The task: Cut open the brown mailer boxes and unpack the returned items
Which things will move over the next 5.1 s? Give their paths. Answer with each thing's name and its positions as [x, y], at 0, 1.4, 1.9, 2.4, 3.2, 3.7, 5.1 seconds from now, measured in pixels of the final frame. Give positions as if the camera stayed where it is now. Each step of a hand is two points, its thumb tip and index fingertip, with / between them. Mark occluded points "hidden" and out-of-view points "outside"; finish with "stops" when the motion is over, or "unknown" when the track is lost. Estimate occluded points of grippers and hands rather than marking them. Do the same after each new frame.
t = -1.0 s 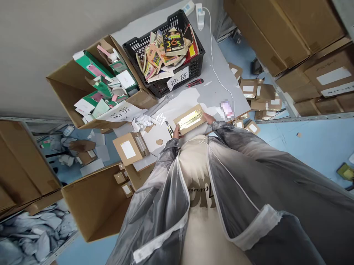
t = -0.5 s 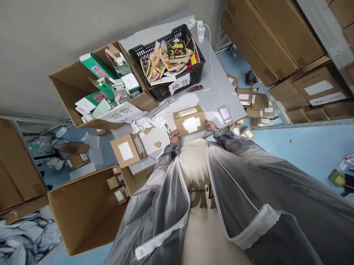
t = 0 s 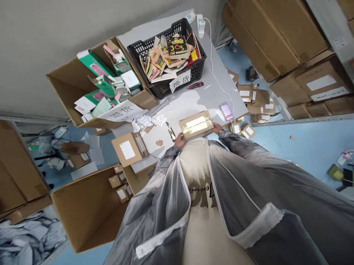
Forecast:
small taped brown mailer box: [196, 126] hidden [196, 123] [193, 123] [186, 128] [186, 128] [188, 118]
black and yellow utility knife: [171, 132] [199, 121] [193, 125] [180, 133] [173, 139] [174, 138] [185, 139]
left hand: [186, 139]/[186, 130] [198, 122]/[195, 124] [190, 128]/[188, 128] [179, 136]/[176, 136] [172, 142]/[171, 139] [174, 141]/[172, 139] [185, 143]/[183, 142]

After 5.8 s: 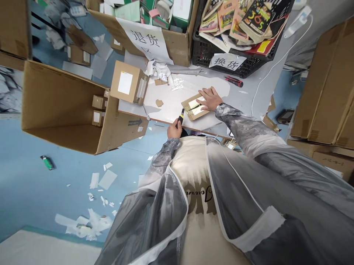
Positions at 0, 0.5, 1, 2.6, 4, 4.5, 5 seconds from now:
small taped brown mailer box: [197, 106] [198, 107] [200, 108] [196, 111] [194, 113] [194, 111] [190, 116]
black and yellow utility knife: [181, 118] [183, 124] [180, 120] [175, 96] [176, 107] [182, 94] hidden
left hand: [180, 121]/[179, 118] [181, 129]/[180, 125] [178, 122]/[177, 122] [185, 106]/[177, 97] [177, 113]/[175, 111] [184, 102]/[180, 102] unknown
right hand: [198, 109]/[196, 101] [198, 108]/[197, 91] [199, 108]/[201, 96] [205, 102]/[205, 106] [197, 125]/[209, 118] [199, 113]/[205, 113] [198, 123]/[202, 117]

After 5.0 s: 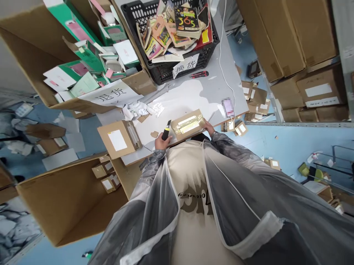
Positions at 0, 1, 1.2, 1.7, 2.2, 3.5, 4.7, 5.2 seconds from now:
small taped brown mailer box: [188, 125] [188, 126] [185, 127] [184, 125] [186, 126] [188, 127] [179, 120] [179, 115]
right hand: [199, 125]/[198, 118] [196, 121]/[198, 118] [196, 122]/[199, 119] [188, 126]/[181, 117] [190, 125]/[184, 116] [188, 137]/[185, 127] [178, 111]/[178, 115] [181, 123]/[177, 117]

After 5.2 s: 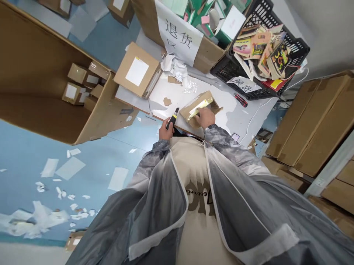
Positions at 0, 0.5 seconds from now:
black and yellow utility knife: [173, 119] [180, 124]
left hand: [174, 121]/[170, 116] [179, 128]/[178, 123]
right hand: [194, 116]/[195, 109] [195, 114]/[189, 103]

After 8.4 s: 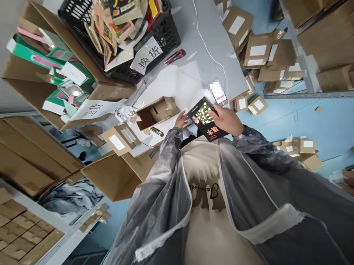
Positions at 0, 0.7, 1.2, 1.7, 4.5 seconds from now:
black paperback book: [208, 120] [169, 132] [155, 138] [151, 151] [157, 103]
left hand: [191, 110]/[190, 111] [158, 130]/[169, 126] [164, 149]/[162, 140] [169, 160]/[168, 150] [146, 106]/[151, 104]
right hand: [204, 111]/[207, 113] [175, 136]/[169, 138] [155, 146]/[155, 137] [151, 162]/[148, 144] [147, 93]/[156, 88]

